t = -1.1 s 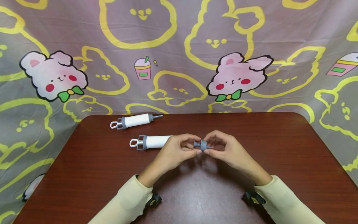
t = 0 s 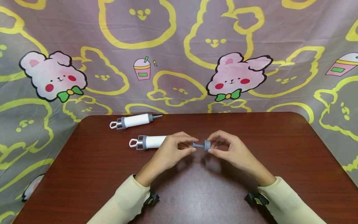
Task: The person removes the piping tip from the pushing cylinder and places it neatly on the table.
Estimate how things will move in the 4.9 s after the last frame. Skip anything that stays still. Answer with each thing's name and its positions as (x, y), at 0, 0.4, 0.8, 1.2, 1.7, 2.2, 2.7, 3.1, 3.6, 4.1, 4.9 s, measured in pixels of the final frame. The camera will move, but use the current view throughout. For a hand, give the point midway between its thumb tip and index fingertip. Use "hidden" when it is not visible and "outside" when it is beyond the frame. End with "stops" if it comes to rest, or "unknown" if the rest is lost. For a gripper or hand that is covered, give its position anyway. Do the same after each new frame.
gray coupler ring: (207, 145) (209, 145) (211, 144) (212, 143) (213, 143) (214, 142) stops
right hand: (208, 147) (209, 146) (212, 144) (213, 144) stops

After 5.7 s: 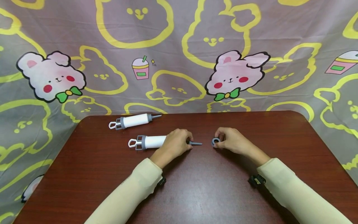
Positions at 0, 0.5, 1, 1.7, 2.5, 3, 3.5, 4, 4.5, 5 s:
left hand: (192, 145) (194, 145) (185, 137) (158, 129) (131, 123) (127, 120) (125, 120) (128, 121) (131, 123) (131, 123)
right hand: (216, 143) (216, 142) (214, 136) (185, 123) (155, 113) (151, 112) (146, 112) (146, 114) (146, 119) (146, 119)

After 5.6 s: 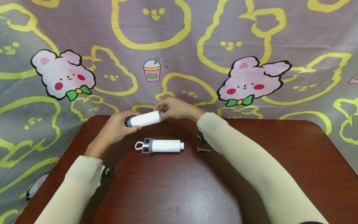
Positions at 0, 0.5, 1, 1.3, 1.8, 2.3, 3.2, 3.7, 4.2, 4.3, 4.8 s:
white piping cylinder with plunger: (143, 119) (158, 121) (182, 127) (190, 133) (199, 149) (200, 153) (197, 153) stops
gray coupler ring: (161, 116) (179, 116) (205, 126) (214, 132) (225, 150) (226, 154) (223, 153) stops
gray piping tip: hidden hidden (213, 125) (223, 131) (235, 150) (236, 155) (233, 153) (233, 153) (235, 153) (235, 153) (232, 152)
left hand: (140, 122) (155, 122) (178, 129) (185, 134) (196, 149) (197, 154) (194, 154) stops
right hand: (157, 117) (175, 117) (201, 127) (210, 133) (221, 149) (223, 154) (220, 155) stops

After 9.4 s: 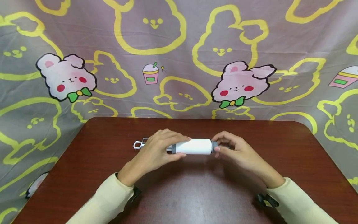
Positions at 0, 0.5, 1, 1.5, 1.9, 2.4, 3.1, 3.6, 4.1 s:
white piping cylinder with plunger: (191, 147) (192, 146) (192, 146) (191, 146) (190, 147) (184, 146) (161, 157) (161, 160) (160, 160)
left hand: (188, 148) (188, 148) (189, 148) (188, 148) (187, 149) (181, 148) (158, 159) stops

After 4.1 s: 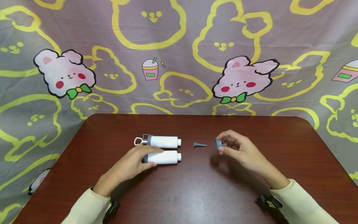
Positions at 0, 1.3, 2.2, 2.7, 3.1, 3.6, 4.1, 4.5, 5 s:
gray coupler ring: (218, 144) (219, 145) (220, 144) (218, 145) (218, 147) (217, 147) (212, 148) (210, 148) (209, 149)
gray piping tip: (224, 144) (225, 145) (226, 144) hidden hidden hidden hidden (217, 148) (218, 149)
left hand: (159, 158) (158, 159) (159, 158) (166, 153) (177, 151) (191, 148) (202, 148) (205, 148) (208, 149)
right hand: (219, 145) (220, 146) (220, 145) (219, 147) (218, 148) (217, 148) (213, 148) (211, 149) (210, 149)

